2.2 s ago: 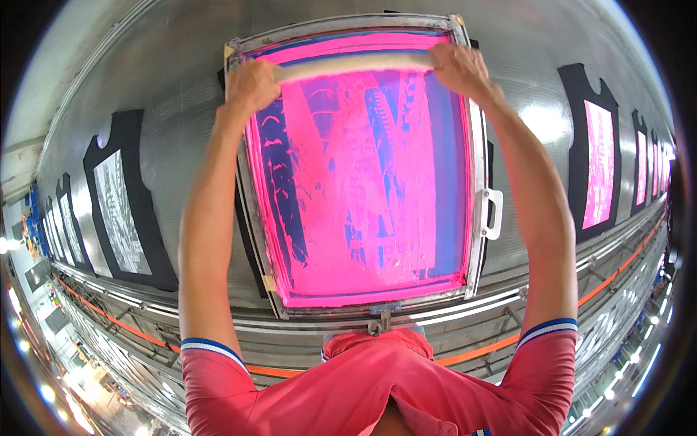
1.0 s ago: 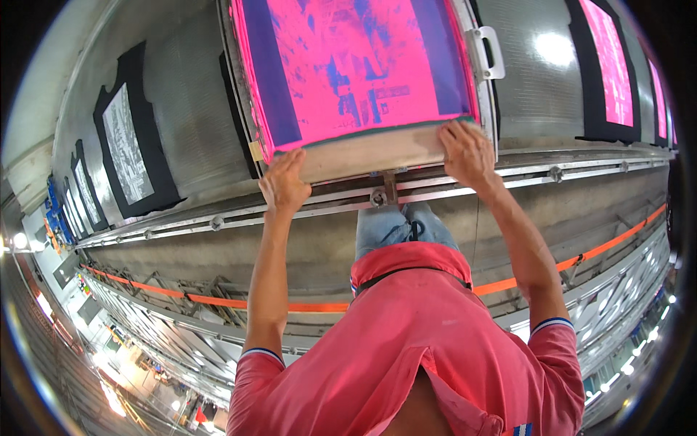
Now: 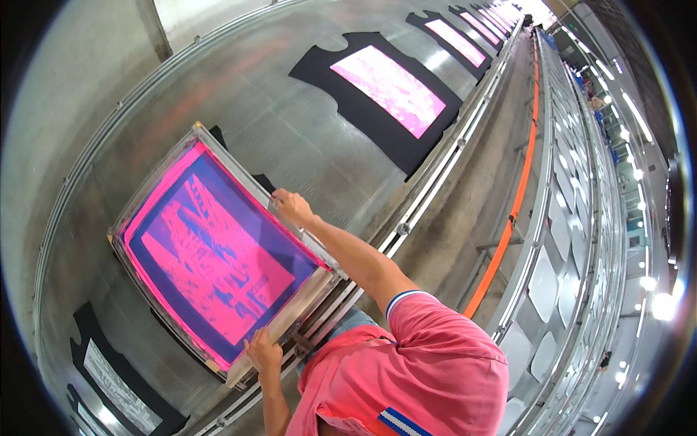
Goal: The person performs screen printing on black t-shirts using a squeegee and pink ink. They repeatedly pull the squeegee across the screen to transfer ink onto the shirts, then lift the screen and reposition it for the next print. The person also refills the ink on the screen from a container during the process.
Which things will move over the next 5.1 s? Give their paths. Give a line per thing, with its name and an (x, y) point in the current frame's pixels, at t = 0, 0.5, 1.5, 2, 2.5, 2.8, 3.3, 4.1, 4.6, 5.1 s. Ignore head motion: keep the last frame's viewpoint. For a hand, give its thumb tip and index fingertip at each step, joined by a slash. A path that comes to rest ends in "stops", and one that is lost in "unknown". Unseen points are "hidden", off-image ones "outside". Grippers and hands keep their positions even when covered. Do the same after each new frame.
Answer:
metal-framed printing screen with pink ink: (218, 253) (215, 254) (217, 245) (222, 258) (226, 250) (226, 250) (213, 249) (159, 300) (128, 337) (108, 368)
wooden squeegee: (283, 322) (280, 321) (270, 312) (200, 242) (162, 186) (188, 226) (287, 325) (217, 406) (114, 410) (116, 416)
left hand: (269, 343)/(263, 329) (266, 343)/(262, 328) (252, 333)/(251, 327) (190, 255)/(189, 254) (155, 192)/(157, 190) (181, 235)/(183, 232) (287, 335)/(276, 320) (222, 413)/(213, 402) (127, 419)/(129, 418) (116, 423)/(120, 418)
right hand: (276, 202)/(275, 196) (277, 199)/(273, 199) (278, 196)/(276, 196) (293, 194)/(292, 190) (302, 194)/(302, 194) (291, 186)/(292, 187) (278, 181)/(281, 178) (181, 258)/(185, 252) (137, 318)/(140, 312) (116, 357)/(118, 353)

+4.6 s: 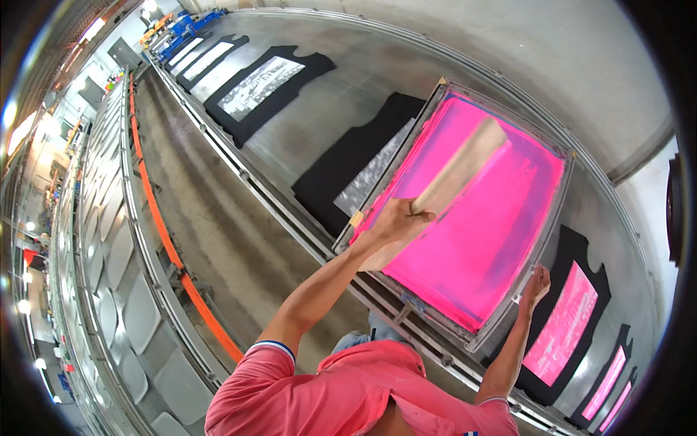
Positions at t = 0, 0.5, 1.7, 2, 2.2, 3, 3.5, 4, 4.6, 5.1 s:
metal-framed printing screen with pink ink: (470, 213) (433, 174) (298, 189) (272, 207) (269, 214) (183, 144) (180, 111) (175, 92) (176, 77) (175, 72)
wooden squeegee: (438, 194) (343, 143) (242, 277) (237, 300) (229, 292) (152, 168) (148, 124) (146, 101) (150, 84) (147, 78)
left hand: (430, 217)/(422, 216) (331, 142)/(335, 150) (223, 281)/(230, 271) (225, 305)/(230, 298) (215, 293)/(220, 287) (146, 175)/(153, 176) (144, 130)/(148, 133) (143, 104)/(146, 107) (147, 86)/(151, 90) (145, 79)/(147, 81)
right hand: (541, 266)/(539, 265) (516, 236)/(515, 237) (385, 150)/(387, 157) (342, 157)/(345, 160) (331, 152)/(335, 154) (204, 91)/(207, 92) (195, 68)/(198, 69) (188, 55)/(190, 56) (185, 46)/(187, 47) (182, 48)/(183, 48)

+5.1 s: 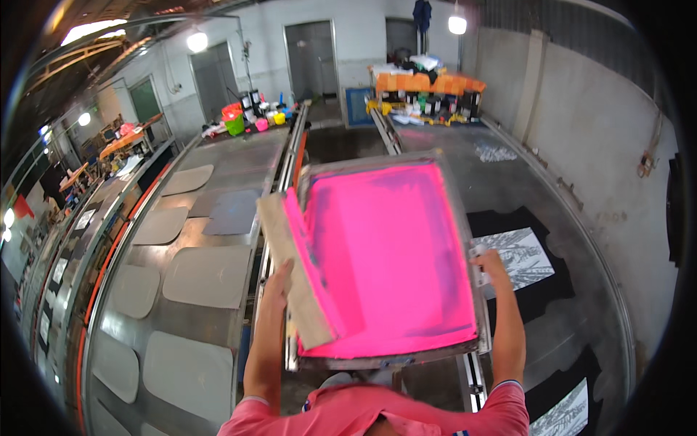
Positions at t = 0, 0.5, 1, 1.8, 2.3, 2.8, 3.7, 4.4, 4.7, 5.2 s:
metal-framed printing screen with pink ink: (387, 259) (438, 182) (439, 166) stops
wooden squeegee: (297, 270) (343, 130) (371, 139) (390, 151) stops
pink ink cup: (261, 124) (261, 124) (261, 124) (261, 124) (261, 124) (261, 124) (253, 127) (268, 121) (301, 116) (390, 118)
metal ink spatula with dark handle: hidden hidden hidden hidden (259, 117) (259, 117) (259, 120) (283, 119) (311, 119) (404, 117)
left hand: (287, 258)/(294, 259) (329, 126)/(336, 130) (367, 143)/(370, 147) (390, 163)/(392, 168) (343, 149)/(349, 155) (266, 141)/(260, 144) (262, 135)/(252, 137) (261, 138)/(263, 138) (291, 124)/(296, 127) (385, 116)/(393, 122)
right hand: (472, 263)/(474, 259) (480, 214)/(480, 216) (466, 196)/(468, 197) (476, 204)/(474, 214) (469, 131)/(475, 134) (342, 108)/(345, 109) (272, 113)/(271, 114) (296, 120)/(295, 120) (319, 124)/(320, 123) (408, 123)/(409, 119)

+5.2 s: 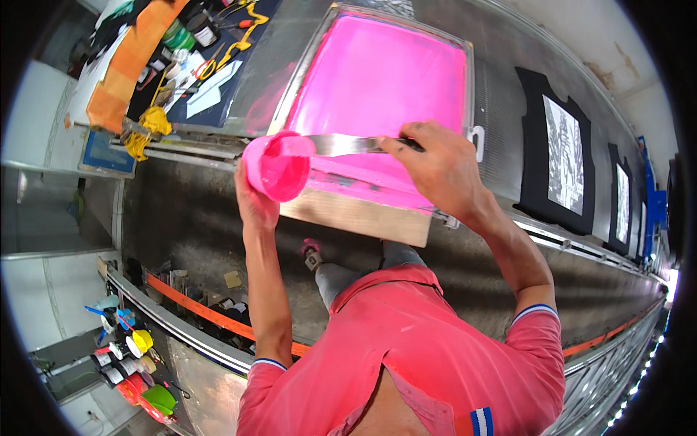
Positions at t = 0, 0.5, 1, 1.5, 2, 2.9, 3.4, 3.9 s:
pink ink cup: (277, 167) (383, 138) (424, 154) (347, 139) (285, 124) (301, 136) (317, 128) (313, 148)
metal ink spatula with dark handle: (348, 145) (449, 159) (447, 202) (424, 164) (353, 145) (436, 155) (411, 177) (430, 181)
left hand: (234, 161)/(257, 144) (350, 113)/(366, 110) (405, 144)/(403, 127) (333, 126)/(328, 116) (260, 116)/(267, 104) (270, 128)/(281, 122) (295, 123)/(297, 112) (287, 136)/(299, 149)
right hand: (405, 160)/(385, 142) (479, 196)/(478, 180) (472, 221)/(463, 216) (445, 181)/(440, 169) (381, 160)/(371, 159) (452, 173)/(444, 161) (433, 190)/(419, 190) (459, 200)/(453, 189)

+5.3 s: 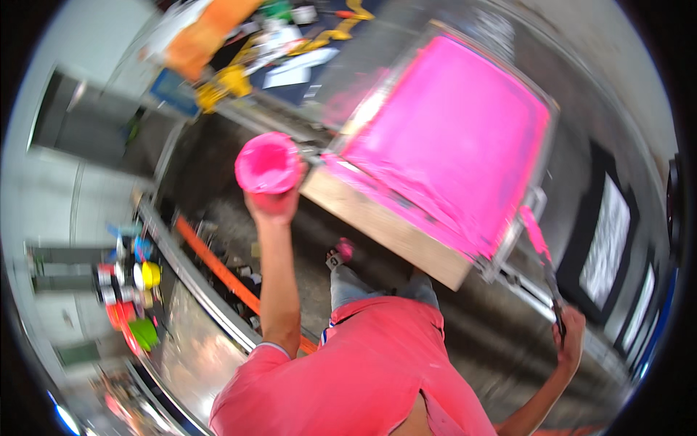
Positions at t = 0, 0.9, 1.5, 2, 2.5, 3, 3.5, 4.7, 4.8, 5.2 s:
metal-framed printing screen with pink ink: (446, 147) (446, 147) (446, 147) (446, 147) (446, 147) (446, 147) (446, 147) (589, 197) (617, 254) (618, 385)
wooden squeegee: (390, 223) (390, 223) (390, 223) (390, 223) (390, 223) (390, 223) (373, 182) (477, 94) (527, 131) (636, 291)
pink ink cup: (269, 169) (173, 296) (163, 306) (163, 306) hidden hidden hidden hidden hidden hidden
metal ink spatula with dark handle: (544, 267) (148, 278) (155, 300) (154, 310) hidden hidden hidden hidden hidden hidden
left hand: (249, 166)/(271, 148) (179, 310)/(176, 302) (184, 316)/(185, 317) (218, 321)/(216, 322) (293, 366)/(292, 362) (390, 258)/(408, 257) (352, 180)/(360, 174) (491, 57)/(487, 57) (537, 93)/(531, 90) (650, 274)/(644, 267)
right hand: (565, 308)/(554, 313) (177, 257)/(176, 252) (175, 290)/(172, 286) (191, 291)/(181, 294) (221, 365)/(216, 366) (440, 389)/(442, 385) (532, 227)/(530, 228) (613, 255)/(607, 254) (619, 304)/(614, 301) (589, 413)/(586, 409)

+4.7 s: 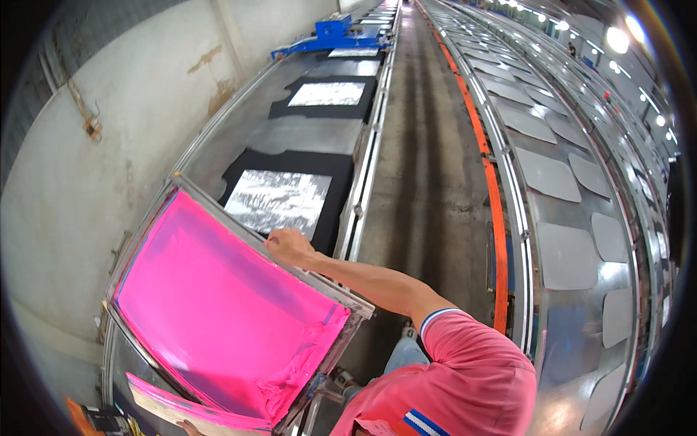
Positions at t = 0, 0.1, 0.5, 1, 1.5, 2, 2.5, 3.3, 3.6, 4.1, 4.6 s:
metal-framed printing screen with pink ink: (227, 311) (254, 268) (383, 128) (449, 89) (468, 68) (463, 53) (453, 43) (446, 29) (440, 23) stops
wooden squeegee: (196, 412) (203, 387) (280, 208) (393, 88) (427, 55) (423, 34) (421, 27) (420, 18) (419, 16) (420, 12) (419, 10)
left hand: (167, 407)/(168, 396) (174, 390)/(175, 376) (250, 208)/(257, 200) (374, 85)/(379, 93) (419, 55)/(420, 63) (420, 35)/(424, 41) (418, 29)/(420, 33) (417, 19)/(420, 23) (416, 17)/(418, 20) (419, 13)/(421, 15) (417, 10)/(420, 13)
right hand: (267, 243)/(271, 243) (306, 207)/(309, 207) (431, 123)/(430, 129) (508, 101)/(509, 107) (513, 74)/(513, 79) (499, 53)/(498, 56) (483, 42)/(483, 45) (468, 28)/(468, 30) (461, 23)/(461, 24) (459, 19)/(459, 20) (455, 17)/(455, 19)

